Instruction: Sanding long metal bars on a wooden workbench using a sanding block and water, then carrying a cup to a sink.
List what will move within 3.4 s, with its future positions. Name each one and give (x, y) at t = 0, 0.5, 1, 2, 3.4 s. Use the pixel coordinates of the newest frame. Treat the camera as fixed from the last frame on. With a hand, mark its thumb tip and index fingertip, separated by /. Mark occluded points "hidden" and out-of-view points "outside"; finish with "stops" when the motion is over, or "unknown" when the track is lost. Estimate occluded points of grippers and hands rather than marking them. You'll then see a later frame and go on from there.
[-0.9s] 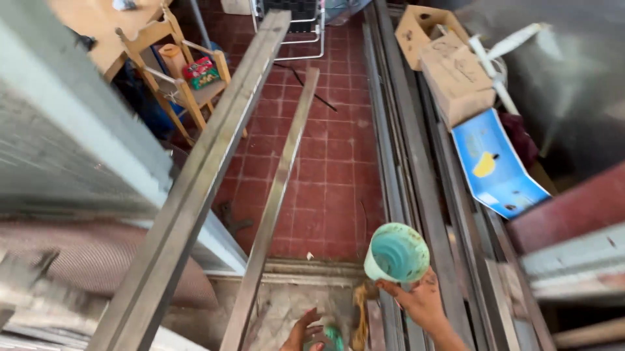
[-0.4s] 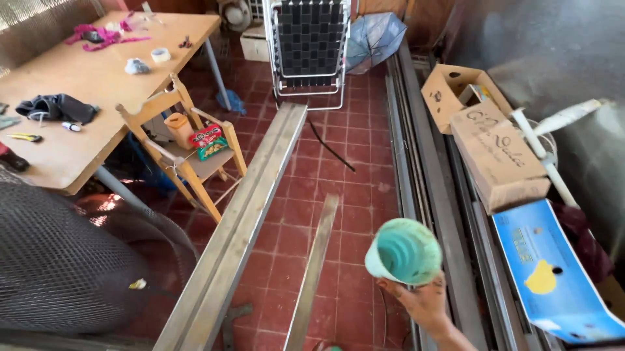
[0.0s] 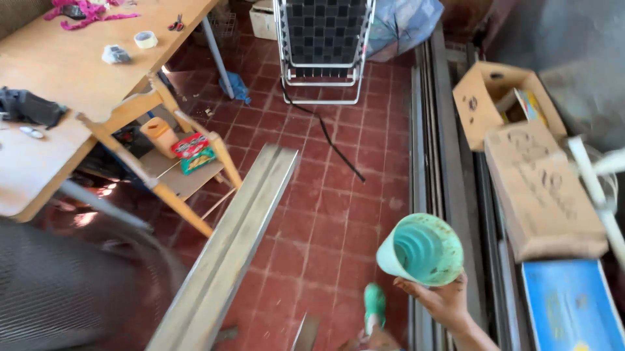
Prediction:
mint green plastic cup: (421, 251) (344, 96) (305, 6) outside outside
right hand: (397, 280)/(402, 273) (341, 115)/(343, 113) (301, 20)/(302, 16) outside outside

